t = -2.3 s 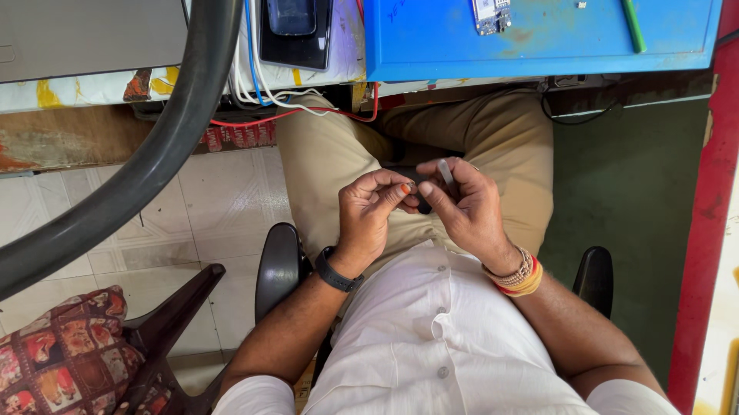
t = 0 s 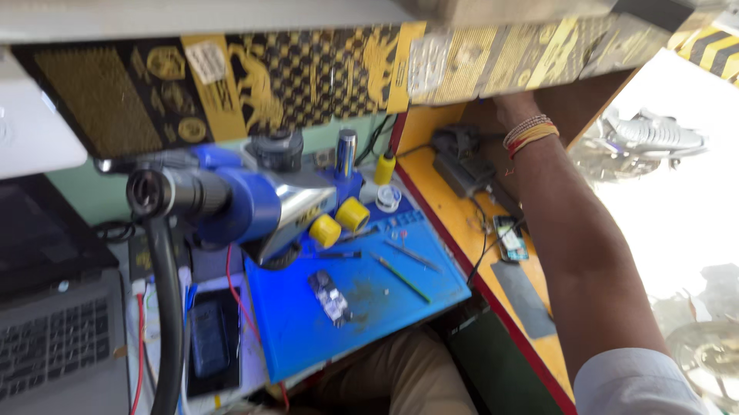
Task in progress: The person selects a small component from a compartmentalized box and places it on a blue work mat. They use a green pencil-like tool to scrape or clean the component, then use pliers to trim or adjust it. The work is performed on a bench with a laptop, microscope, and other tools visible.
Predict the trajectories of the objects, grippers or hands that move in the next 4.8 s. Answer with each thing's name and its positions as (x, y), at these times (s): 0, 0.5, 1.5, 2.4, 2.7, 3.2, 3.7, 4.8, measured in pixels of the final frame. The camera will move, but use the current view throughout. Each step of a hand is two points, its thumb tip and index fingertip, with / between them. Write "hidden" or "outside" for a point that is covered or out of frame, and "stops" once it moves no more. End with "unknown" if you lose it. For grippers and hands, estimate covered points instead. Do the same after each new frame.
blue-handled cutting pliers: hidden (388, 351) outside outside stops
left hand: (352, 395)/(356, 398) outside outside outside stops
right hand: (470, 23)/(471, 12) (398, 314)/(396, 318) outside/(387, 410) outside stops

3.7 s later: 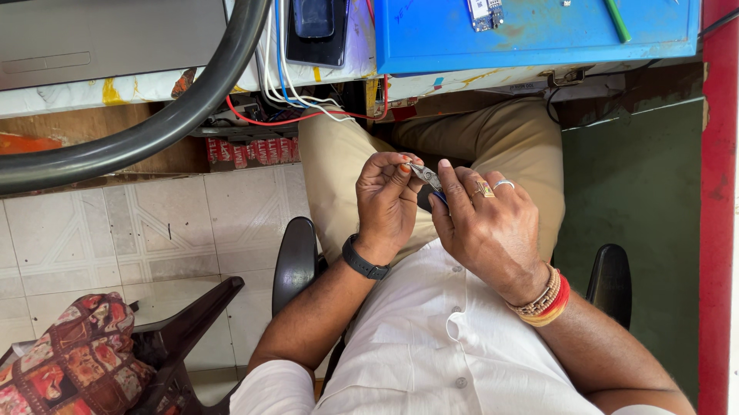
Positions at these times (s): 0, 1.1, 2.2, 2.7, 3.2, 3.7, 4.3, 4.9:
blue-handled cutting pliers: (433, 184) (435, 186) (436, 188) (436, 188) (436, 188) (436, 186) (439, 194) (454, 202)
tiny metal component: (409, 163) (411, 165) (413, 166) (413, 166) (413, 167) (413, 167) (416, 174) (419, 178)
left hand: (406, 167)/(400, 161) (408, 168)/(404, 162) (410, 169)/(405, 163) (409, 170)/(405, 164) (409, 170)/(406, 164) (410, 171)/(405, 165) (410, 172)/(410, 167) (414, 177)/(417, 171)
right hand: (436, 195)/(443, 161) (439, 196)/(445, 162) (440, 198)/(445, 165) (441, 200)/(445, 166) (441, 200)/(445, 167) (441, 201)/(445, 169) (443, 208)/(447, 175) (449, 213)/(449, 186)

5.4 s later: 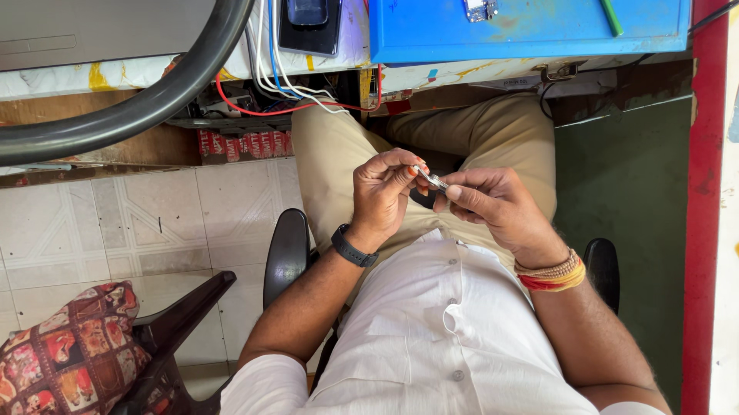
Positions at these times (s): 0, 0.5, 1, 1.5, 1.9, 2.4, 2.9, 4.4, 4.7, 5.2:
blue-handled cutting pliers: (441, 186) (451, 188) (452, 186) (453, 177) (461, 168) (447, 185) (435, 176) stops
left hand: (413, 168)/(415, 163) (414, 166)/(417, 162) (429, 178)/(436, 174) (434, 170)/(440, 168) (433, 172)/(440, 170) (400, 161)/(409, 154) (402, 165)/(410, 158) unknown
right hand: (452, 189)/(434, 188) (462, 188)/(441, 184) (447, 187)/(445, 166) (448, 178)/(446, 160) (445, 173)/(448, 150) (441, 193)/(447, 160) (439, 188)/(441, 155) (445, 185)/(440, 153) stops

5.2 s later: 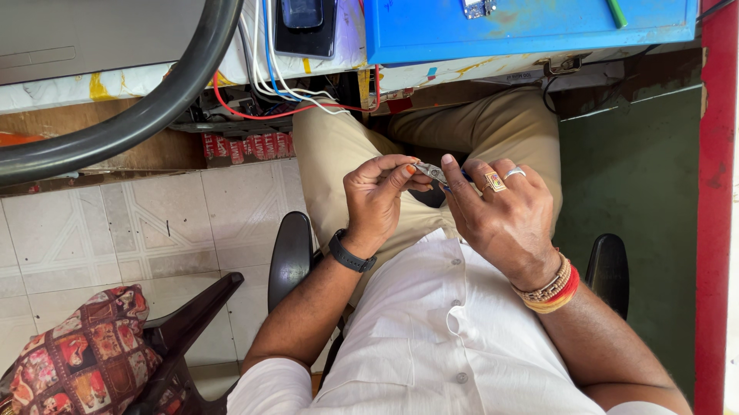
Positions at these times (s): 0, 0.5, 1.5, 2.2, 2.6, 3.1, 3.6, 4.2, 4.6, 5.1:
blue-handled cutting pliers: (438, 175) (439, 177) (444, 187) (460, 175) (452, 175) (457, 174) (460, 173) (450, 159) (443, 148) (452, 160)
tiny metal component: (415, 165) (414, 168) (418, 176) (424, 177) (429, 180) (431, 179) (433, 179) (423, 171) (414, 159) (421, 161)
left hand: (408, 168)/(413, 159) (410, 167)/(416, 161) (414, 173)/(418, 168) (417, 177)/(422, 175) (421, 179)/(426, 186) (422, 179)/(427, 184) (424, 180)/(429, 172) (418, 169)/(423, 163) (409, 160)/(412, 152) (415, 160)/(413, 154)
right hand: (453, 185)/(444, 157) (457, 185)/(444, 161) (454, 197)/(447, 171) (444, 185)/(441, 170) (435, 185)/(433, 179) (438, 181)/(435, 180) (439, 181)/(437, 177) (428, 172)/(428, 163) (424, 159)/(423, 149) (432, 165)/(429, 154)

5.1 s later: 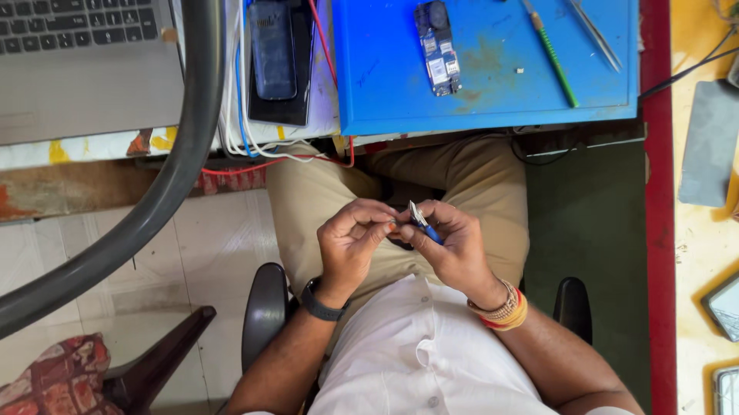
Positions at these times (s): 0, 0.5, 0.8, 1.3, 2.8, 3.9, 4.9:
blue-handled cutting pliers: (425, 226) (422, 241) (424, 235) (451, 204) (439, 202) (442, 222) (445, 206)
tiny metal component: (395, 226) (396, 240) (400, 233) (424, 197) hidden hidden hidden
left hand: (389, 223)/(387, 219) (391, 236)/(386, 233) (392, 233)/(394, 227) (413, 195)/(412, 190) (409, 217)/(411, 217) (406, 210)/(409, 210) (416, 219)/(416, 219)
right hand: (406, 230)/(402, 219) (404, 240)/(405, 235) (407, 233)/(408, 231) (433, 194)/(437, 190) (420, 215)/(420, 214) (425, 219)/(421, 212) (427, 216)/(425, 217)

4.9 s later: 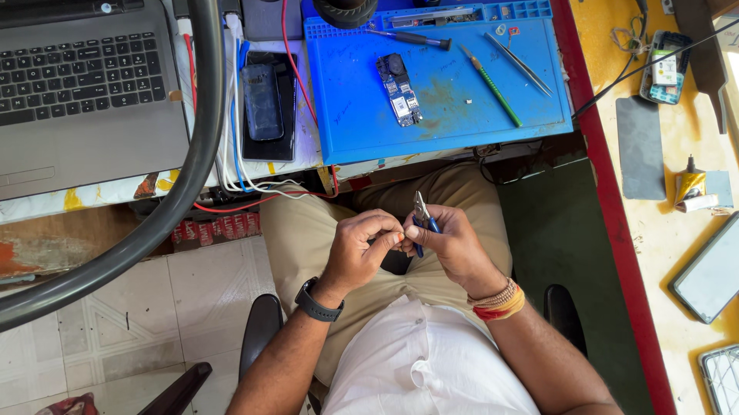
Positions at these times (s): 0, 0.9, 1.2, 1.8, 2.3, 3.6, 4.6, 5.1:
blue-handled cutting pliers: (424, 219) (420, 240) (421, 239) (428, 221) (426, 217) (428, 218) (415, 232) (436, 226)

